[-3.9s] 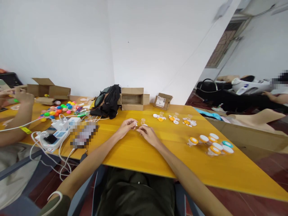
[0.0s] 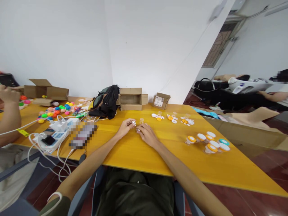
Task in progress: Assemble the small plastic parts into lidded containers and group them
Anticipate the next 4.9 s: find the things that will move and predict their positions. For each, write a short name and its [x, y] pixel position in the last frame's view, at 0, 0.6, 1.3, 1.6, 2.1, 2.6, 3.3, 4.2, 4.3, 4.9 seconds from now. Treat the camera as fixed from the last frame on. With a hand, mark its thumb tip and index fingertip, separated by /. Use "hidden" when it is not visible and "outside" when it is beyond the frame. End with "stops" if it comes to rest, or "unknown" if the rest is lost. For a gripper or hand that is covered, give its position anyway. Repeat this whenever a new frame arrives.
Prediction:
left hand: [136, 125]/[136, 123] [138, 127]/[134, 126] [140, 127]/[137, 126] [140, 128]/[137, 127] [141, 129]/[139, 127] [140, 128]/[139, 125] [140, 127]/[139, 126] [141, 128]/[140, 125] [140, 127]/[140, 124] [138, 126]/[138, 124]
right hand: [138, 131]/[134, 132] [138, 128]/[139, 128] [139, 126]/[140, 128] [139, 126]/[140, 128] [141, 126]/[141, 127] [139, 125]/[138, 127] stops

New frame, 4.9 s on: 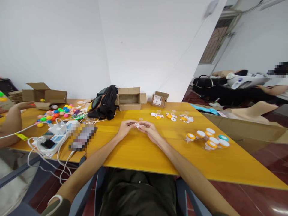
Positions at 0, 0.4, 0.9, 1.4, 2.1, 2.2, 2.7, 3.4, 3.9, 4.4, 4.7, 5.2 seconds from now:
small white plastic insert: [137, 125] [137, 125] [137, 125] [137, 125] [137, 125] [137, 124] [138, 124] [139, 124] [148, 120] [145, 123] stops
left hand: [138, 125]/[137, 123] [137, 125]/[137, 123] [138, 125]/[137, 125] [138, 125]/[137, 124] [139, 125]/[138, 126] [139, 125]/[138, 126] [140, 125]/[138, 125] [139, 123]/[138, 125] [144, 130]/[142, 124] [144, 129]/[142, 125] [145, 129]/[143, 125] [146, 131]/[143, 126]
right hand: [138, 126]/[138, 125] [138, 127]/[138, 125] [138, 127]/[138, 125] [137, 127]/[137, 125] [136, 126]/[139, 126] [136, 126]/[139, 126] [137, 125]/[139, 126] [137, 125]/[139, 125] [146, 120]/[145, 120] [144, 124]/[141, 123] [144, 125]/[140, 123] [144, 125]/[140, 126]

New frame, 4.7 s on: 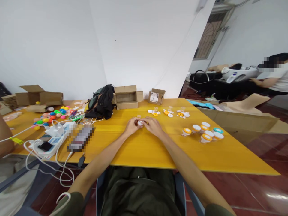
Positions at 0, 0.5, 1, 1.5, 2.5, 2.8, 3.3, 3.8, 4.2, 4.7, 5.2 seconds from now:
right hand: [142, 122]/[138, 121] [142, 123]/[138, 124] [141, 123]/[140, 126] [142, 123]/[141, 126] [143, 124]/[138, 124] [143, 124]/[139, 125] [142, 123]/[141, 127] [144, 124]/[141, 126] [142, 124]/[142, 128] [140, 124]/[141, 127] [138, 125]/[140, 125]

